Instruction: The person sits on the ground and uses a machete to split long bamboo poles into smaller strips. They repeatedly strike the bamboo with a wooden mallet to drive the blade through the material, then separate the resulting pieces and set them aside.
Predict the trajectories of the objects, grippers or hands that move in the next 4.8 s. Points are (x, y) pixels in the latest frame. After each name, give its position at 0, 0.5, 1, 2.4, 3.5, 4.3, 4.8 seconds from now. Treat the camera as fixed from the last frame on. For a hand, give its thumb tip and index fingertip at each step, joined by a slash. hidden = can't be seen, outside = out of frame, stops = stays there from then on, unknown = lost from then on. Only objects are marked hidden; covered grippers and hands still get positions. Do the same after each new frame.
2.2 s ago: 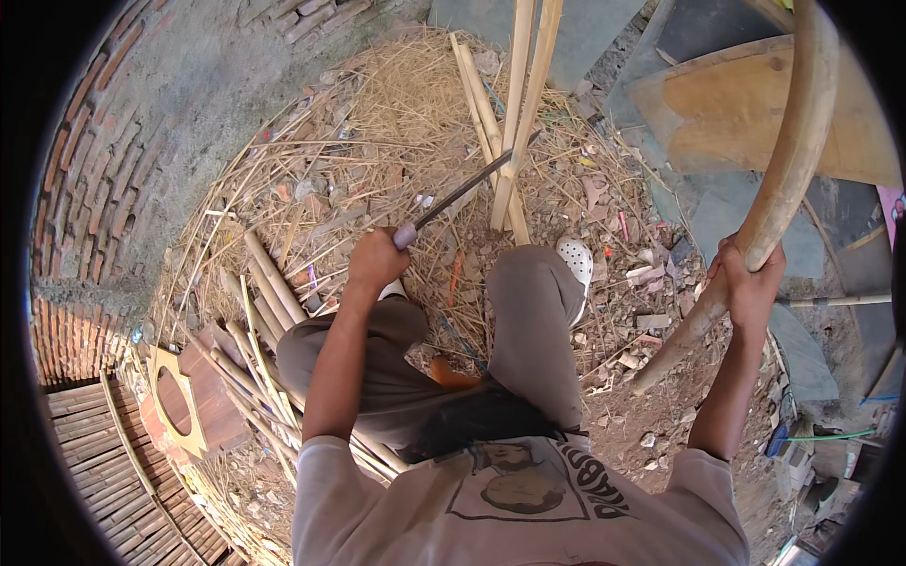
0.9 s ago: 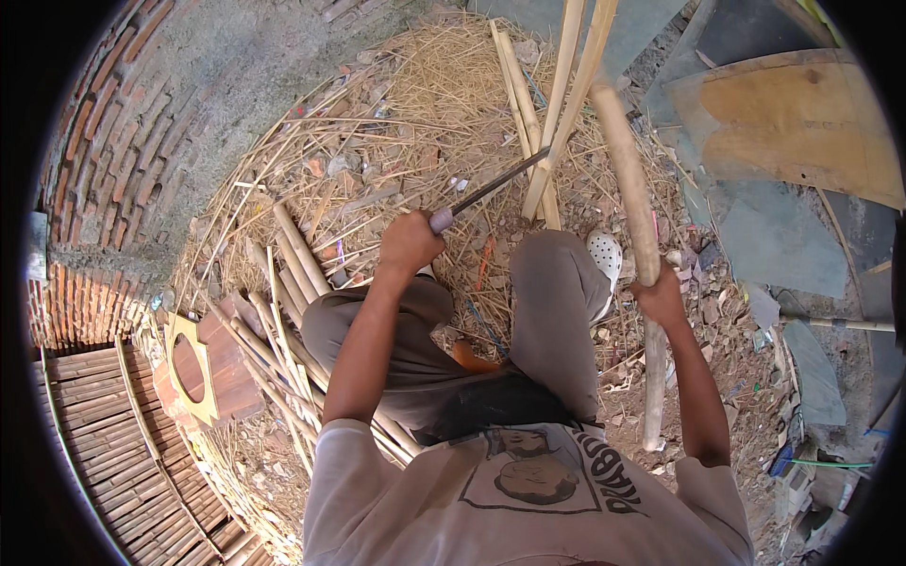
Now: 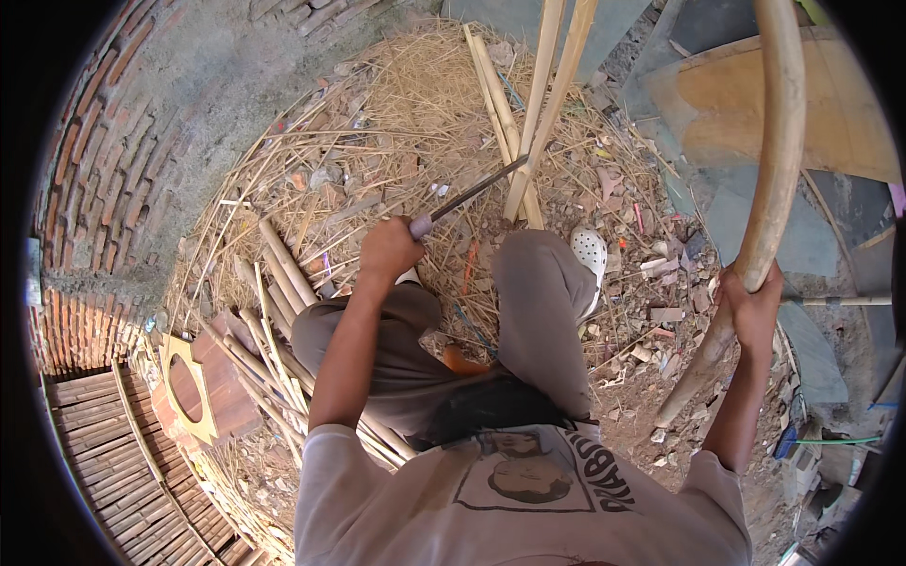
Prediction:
machete: (464, 195) (463, 198) (463, 196) (488, 218) (523, 246) (513, 249) (513, 246)
thick round pole used as a mallet: (767, 226) (730, 225) (675, 241) (668, 337) hidden hidden hidden
narrow split bamboo strip: (538, 92) (536, 84) (526, 85) (545, 74) (541, 69) (497, 94) (485, 103)
split bamboo slat: (556, 99) (556, 91) (543, 91) (560, 88) (562, 79) (527, 91) (524, 98)
left hand: (418, 233)/(409, 234) (414, 243)/(408, 238) (414, 241)/(404, 236) (465, 271)/(454, 271) (476, 250)/(446, 218) (507, 17)/(503, 9) (485, 25)/(497, 21)
right hand: (719, 274)/(722, 260) (703, 274)/(704, 260) (664, 284)/(664, 265) (644, 359)/(662, 355) (526, 290)/(517, 306) (493, 311)/(503, 313) (500, 301)/(508, 303)

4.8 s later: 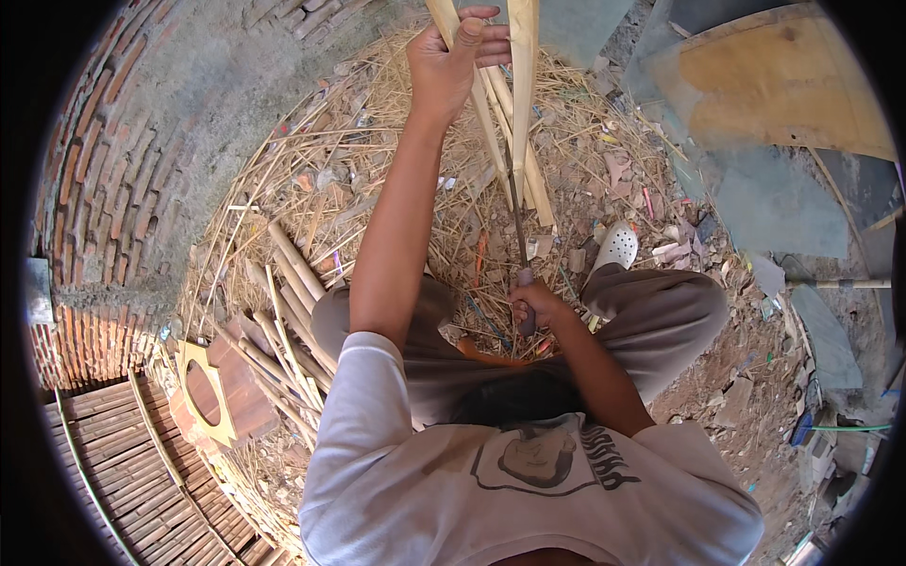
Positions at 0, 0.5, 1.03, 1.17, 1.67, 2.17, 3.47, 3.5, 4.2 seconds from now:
machete: (520, 238) (517, 243) (521, 250) (521, 249) (528, 297) (524, 252) (635, 226) (636, 225) (616, 216)
narrow split bamboo strip: (478, 96) (461, 98) (478, 91) (521, 69) (722, 95) (211, 125) hidden hidden hidden
split bamboo slat: (522, 88) (504, 93) (576, 92) (626, 99) (626, 99) (626, 99) (625, 196) (624, 196) (561, 207)
left hand: (471, 18)/(485, 12) (451, 25)/(469, 17) (531, 57)/(512, 22) (591, 86)/(573, 32) (746, 104)/(730, 106) unknown
right hand: (509, 294)/(517, 296) (513, 289)/(514, 290) (515, 300)/(515, 297) (514, 300)/(518, 300) (511, 298)/(517, 301) (513, 291)/(518, 291) (578, 284)/(589, 282) (579, 284)/(591, 283) (558, 275)/(569, 274)

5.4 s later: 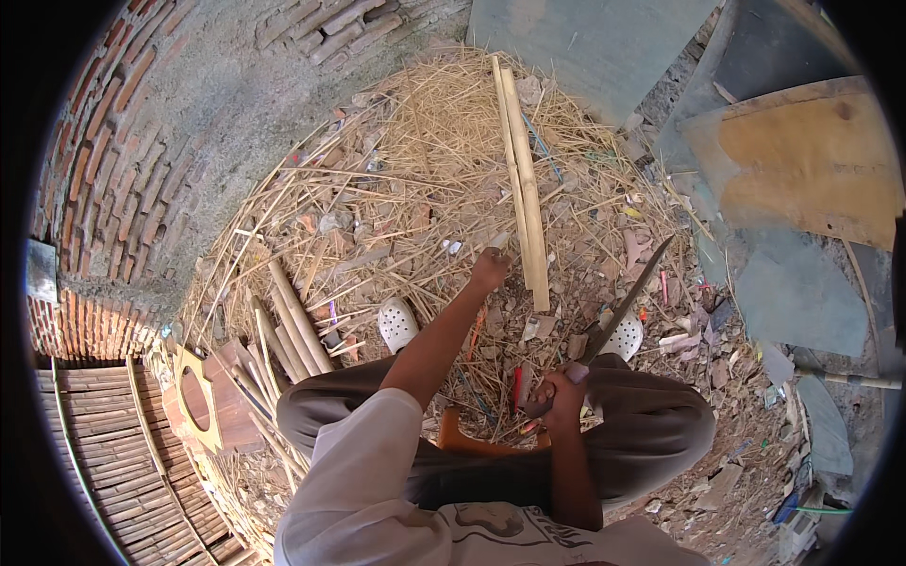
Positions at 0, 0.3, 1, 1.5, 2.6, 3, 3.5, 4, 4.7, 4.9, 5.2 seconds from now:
machete: (609, 328) (628, 333) (594, 320) (599, 319) (608, 318) (587, 313) (687, 351) (784, 463) (612, 386) (623, 378) (838, 446)
thin bamboo strip: (512, 170) (514, 167) (204, 287) (226, 383) hidden hidden hidden hidden hidden hidden hidden
wide bamboo slat: (528, 187) (528, 187) (528, 187) (528, 187) (470, 164) (398, 91) (512, 174) (530, 215) (523, 225) stops
left hand: (508, 255)/(495, 252) (532, 261)/(530, 269) (230, 428)/(246, 440) (275, 399)/(276, 396) (488, 244)/(479, 249) (441, 157)/(333, 114) (547, 187)/(555, 194) (564, 218)/(565, 225) (566, 215)/(556, 227) (572, 218)/(564, 228) (577, 221)/(574, 220)
right hand: (548, 371)/(559, 369) (560, 379)/(571, 378) (534, 369)/(544, 375) (540, 370)/(548, 372) (546, 375)/(552, 377) (532, 365)/(538, 369) (609, 434)/(616, 434) outside/(626, 562) (564, 532)/(585, 513) (570, 529)/(593, 507) outside/(603, 564)

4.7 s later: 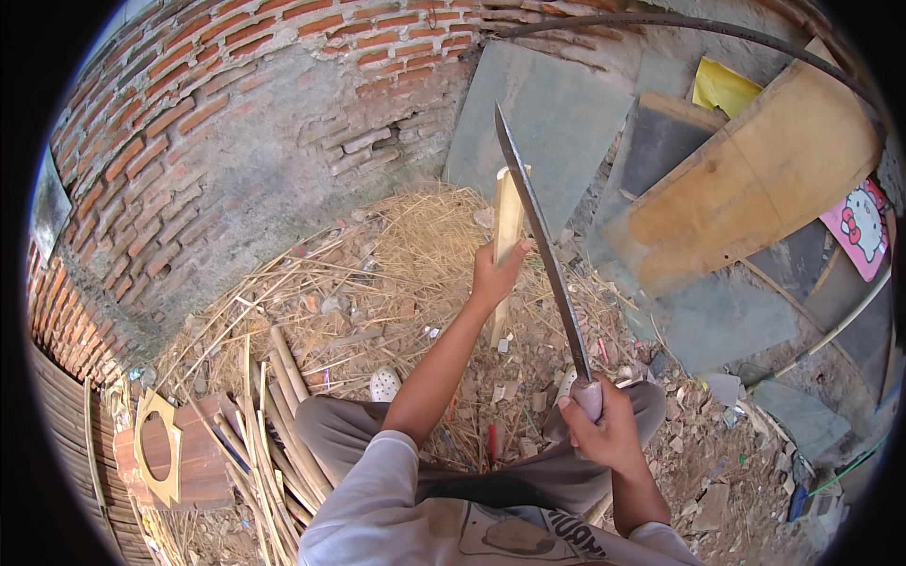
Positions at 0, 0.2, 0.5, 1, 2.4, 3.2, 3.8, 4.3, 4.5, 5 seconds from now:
machete: (553, 276) (558, 277) (638, 229) (576, 281) (573, 280) (605, 295) (573, 327) (560, 323) (561, 339) (534, 349)
wide bamboo slat: (505, 252) (508, 252) (508, 251) (509, 254) (517, 255) (542, 260) (539, 278) (529, 275) (534, 287) (524, 283)
left hand: (525, 242)/(521, 256) (527, 243)/(524, 256) (530, 243)/(529, 250) (530, 246)/(528, 255) (542, 261)/(521, 236) (587, 191)/(572, 141) (544, 208)/(534, 190) (538, 188)/(534, 183) (553, 204)/(547, 197) (517, 209)/(512, 201)
right hand: (562, 402)/(572, 397) (565, 403)/(576, 397) (588, 400)/(596, 395) (586, 399)/(592, 407) (573, 400)/(589, 398) (597, 390)/(606, 379) (553, 457)/(564, 447) (544, 421)/(551, 413) (539, 440)/(549, 434) (530, 425)/(533, 429)

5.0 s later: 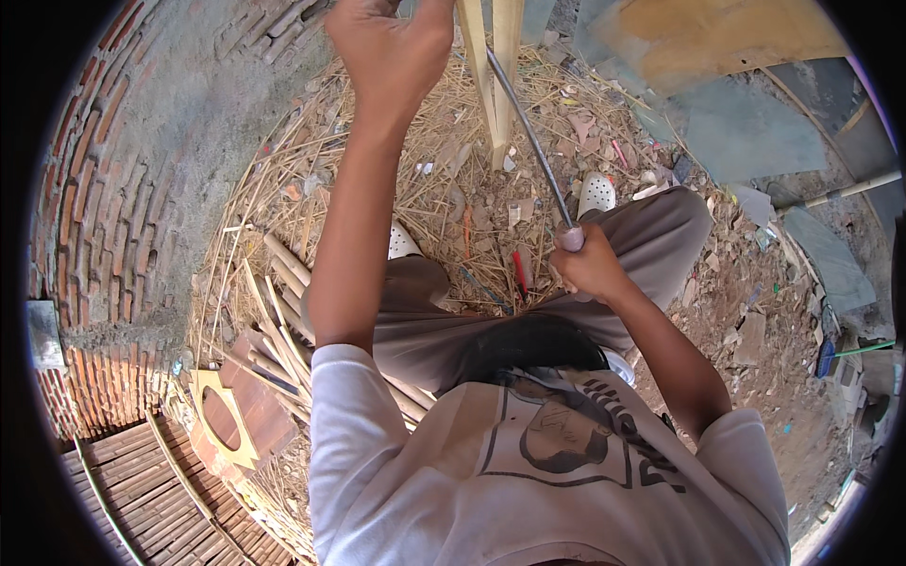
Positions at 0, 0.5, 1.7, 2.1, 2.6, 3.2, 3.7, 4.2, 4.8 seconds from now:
machete: (539, 156) (519, 177) (505, 199) (487, 142) (428, 123) (406, 86) (417, 105) (410, 119) (421, 127)
thick round pole used as a mallet: hidden hidden hidden hidden hidden (775, 178) (612, 116) (635, 72) (627, 72)
wide bamboo slat: (501, 71) (503, 74) (523, 54) (573, 54) (440, 47) (435, 38) (457, 31) (442, 45) (456, 50)
left hand: outside outside (458, 131)/(414, 112) (462, 180)/(433, 193) (368, 158)/(364, 175) (369, 122)/(352, 157) (388, 137)/(362, 171) (382, 149)/(356, 182) (398, 155)/(370, 189)
right hand: (555, 251)/(560, 255) (523, 274)/(530, 272) (481, 231)/(479, 239) (483, 156)/(476, 178) (642, 331)/(659, 338) (761, 204)/(766, 189) (625, 155)/(621, 140) (645, 116)/(640, 96) (634, 125)/(636, 101)

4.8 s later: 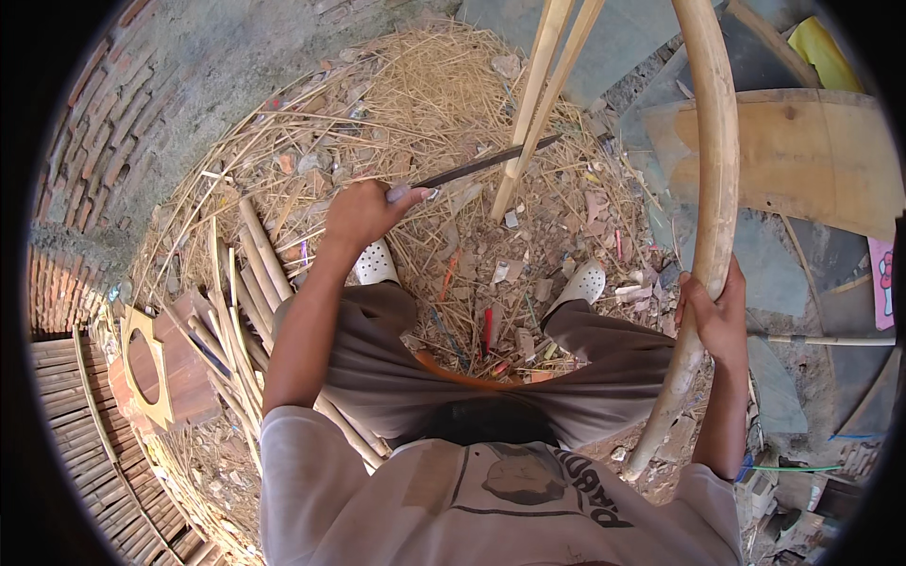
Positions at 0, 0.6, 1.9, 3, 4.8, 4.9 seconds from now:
machete: (460, 171) (474, 179) (467, 191) (459, 195) (468, 193) (467, 192)
thick round pole used as a mallet: (712, 255) (624, 291) (725, 289) (742, 262) (653, 283) (680, 274)
wide bamboo slat: (534, 106) (562, 107) (552, 125) (535, 118) (541, 108) (538, 106)
left hand: (426, 194)/(378, 213) (442, 203)/(393, 216) (438, 230)/(399, 223) (434, 234)/(393, 232) stops
right hand: (677, 278)/(686, 250) (612, 297)/(616, 282) (696, 296)/(705, 284) (708, 279)/(714, 265) (640, 308)/(650, 287) (665, 299)/(674, 277)

